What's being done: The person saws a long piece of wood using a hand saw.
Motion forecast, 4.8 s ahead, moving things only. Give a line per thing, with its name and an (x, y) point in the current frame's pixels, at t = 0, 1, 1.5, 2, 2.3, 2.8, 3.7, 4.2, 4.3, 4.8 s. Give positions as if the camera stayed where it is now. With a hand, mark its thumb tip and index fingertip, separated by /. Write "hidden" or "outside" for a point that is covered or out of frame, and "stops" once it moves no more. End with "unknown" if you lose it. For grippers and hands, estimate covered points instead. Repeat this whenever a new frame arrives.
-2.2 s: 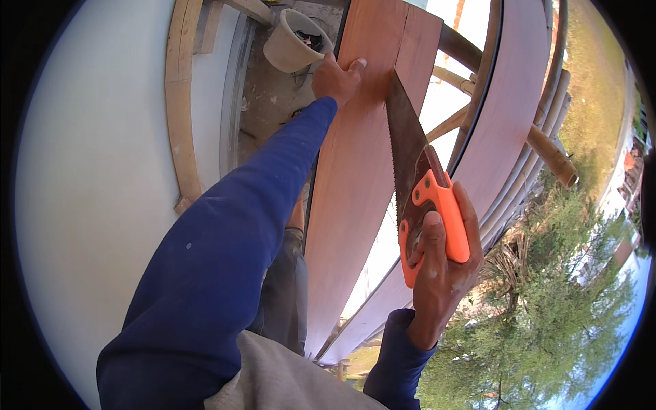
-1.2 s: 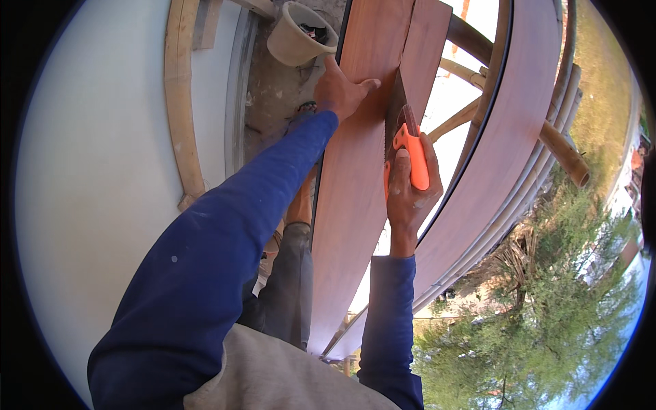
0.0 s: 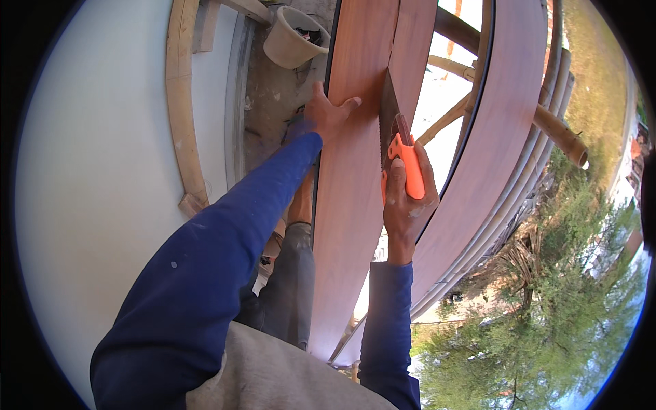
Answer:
hand saw with orange handle: (396, 138) (413, 149) (408, 100) (408, 214) (400, 135) (402, 179) (405, 113) (394, 189) (395, 185) (402, 149)
long reddish-brown plank with a saw cut: (355, 169) (362, 151) (359, 156) (357, 161) (353, 161) (354, 162) (357, 158) (357, 163) stops
left hand: (352, 97)/(324, 83) (357, 60)/(334, 54) (360, 80)/(329, 65) (360, 77)/(329, 60) (358, 75)/(329, 64) (356, 74)/(321, 57) (361, 93)/(330, 79) (359, 88)/(332, 75) (360, 86)/(331, 75) (355, 81)/(328, 67)
right hand: (397, 161)/(415, 142) (412, 194)/(433, 167) (414, 116)/(429, 95) (408, 285)/(439, 257) (401, 169)/(421, 145) (405, 224)/(430, 198) (405, 149)/(423, 127) (390, 248)/(413, 228) (391, 236)/(413, 217) (398, 189)/(421, 168)

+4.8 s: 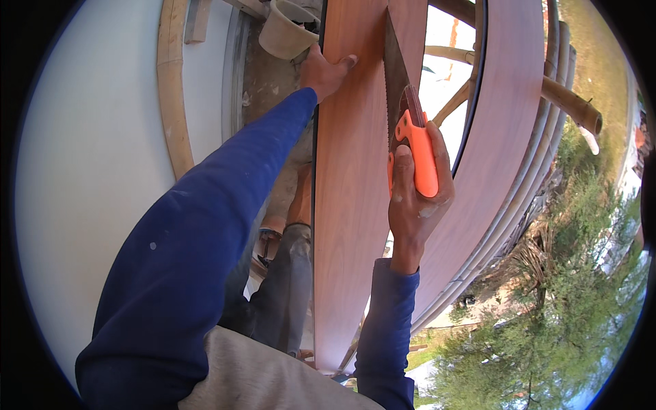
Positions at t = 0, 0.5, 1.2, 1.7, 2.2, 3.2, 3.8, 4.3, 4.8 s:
hand saw with orange handle: (404, 111) (403, 166) (402, 98) (398, 168) (394, 101) (403, 86) (401, 149) (404, 79) (428, 39)
long reddish-brown plank with a saw cut: (356, 149) (355, 151) (358, 146) (356, 149) (355, 153) (360, 125) (360, 131) (372, 96) (385, 61)
left hand: (351, 60)/(323, 49) (349, 58)/(323, 45) (355, 57)/(325, 51) (352, 58)/(331, 47) (349, 66)/(322, 52) outside outside unknown
right hand: (403, 158)/(427, 133) (405, 229)/(432, 198) (402, 138)/(424, 109) (400, 230)/(423, 206) (394, 131)/(413, 110) (396, 136)/(429, 99) (403, 231)/(435, 201) (397, 111)/(420, 87) (416, 63)/(433, 39)

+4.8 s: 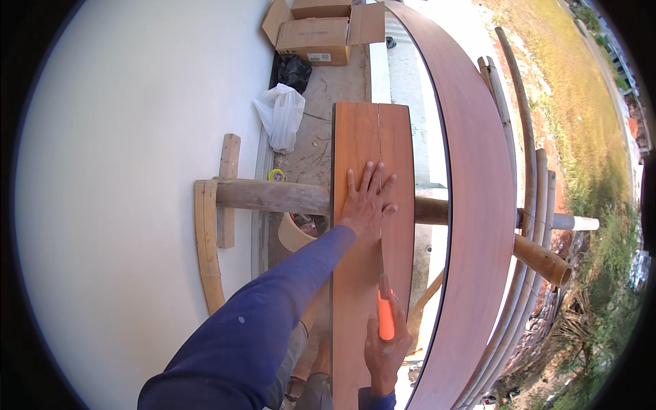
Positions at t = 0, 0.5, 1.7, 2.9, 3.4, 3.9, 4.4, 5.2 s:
hand saw with orange handle: (383, 294) (381, 283) (379, 301) (374, 307) (377, 375) (379, 342) (380, 298) (383, 352)
long reddish-brown plank with a saw cut: (364, 282) (361, 300) (359, 328) (355, 326) (356, 332) (359, 331) (359, 324) (362, 330)
left hand: (385, 197)/(382, 166) (382, 196)/(376, 164) (390, 193)/(382, 159) (385, 187)/(376, 153) (388, 214)/(380, 179) (391, 210)/(384, 174) (392, 194)/(382, 157) (392, 185)/(383, 149)
right hand: (373, 318)/(387, 294) (373, 304)/(389, 282) (376, 316)/(390, 295) (375, 325)/(388, 304) outside/(400, 399) (377, 369)/(393, 349) (375, 308)/(386, 289) (385, 389)/(403, 370)

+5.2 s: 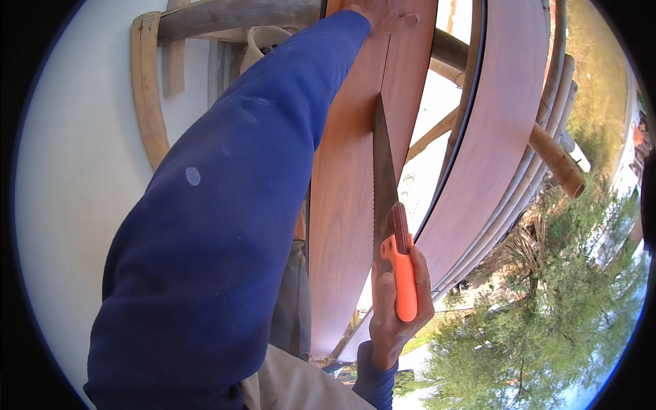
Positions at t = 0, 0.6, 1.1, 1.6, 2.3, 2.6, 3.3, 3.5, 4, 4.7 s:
hand saw with orange handle: (391, 215) (395, 156) (388, 266) (379, 166) (393, 258) (390, 202) (387, 235) (381, 267) (390, 162) (390, 257)
left hand: (414, 15)/outside (410, 48)/(406, 7) unknown
right hand: (390, 271)/(414, 244) (396, 181)/(413, 152) (382, 345)/(412, 317) (377, 198)/(396, 173) (384, 333)/(414, 308) (384, 255)/(407, 232) (378, 298)/(408, 274) (367, 340)/(394, 318) (386, 188)/(408, 167) (378, 326)/(407, 301)

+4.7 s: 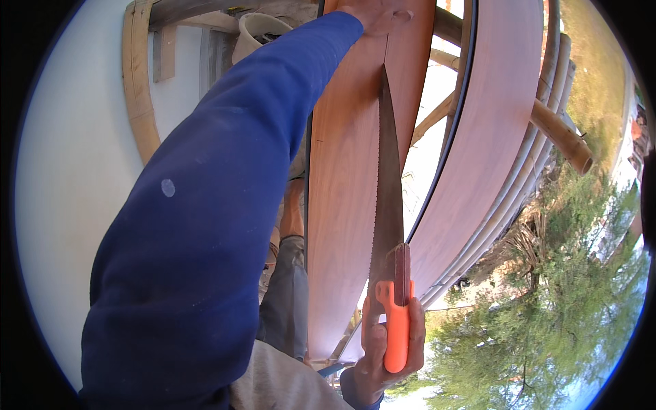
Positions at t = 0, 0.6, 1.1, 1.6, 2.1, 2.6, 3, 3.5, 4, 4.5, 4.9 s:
hand saw with orange handle: (391, 238) (394, 135) (392, 237) (394, 131) (398, 108) (408, 97) (407, 221) (395, 127) (401, 212) (392, 147) (408, 117)
long reddish-brown plank with a saw cut: (353, 164) (347, 161) (350, 162) (353, 162) (355, 154) (356, 146) (357, 163) (354, 160) (355, 168) (351, 161) (361, 162)
right hand: (379, 320)/(412, 290) (396, 163)/(417, 137) (382, 314)/(418, 288) (385, 166)/(409, 142) (391, 137)/(413, 111) (401, 128)/(423, 100) (404, 307)/(434, 277) (389, 161)/(411, 135) (401, 278)/(430, 250) (389, 192)/(407, 169) (406, 134)/(425, 111)

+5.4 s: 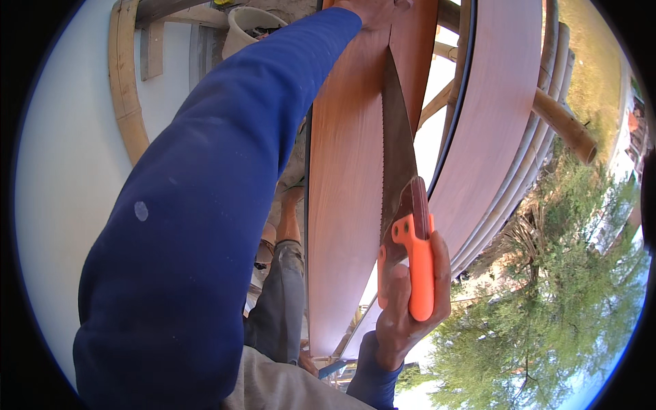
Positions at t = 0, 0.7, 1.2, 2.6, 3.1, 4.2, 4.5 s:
hand saw with orange handle: (406, 195) (393, 127) (395, 243) (415, 121) (431, 140) (424, 115) (413, 224)
right hand: (403, 260)/(433, 230) (387, 153)/(409, 127) (386, 323)/(415, 297) (424, 120)/(429, 104) (450, 108)/(441, 73) (447, 131)/(456, 112) (415, 331)/(441, 291)

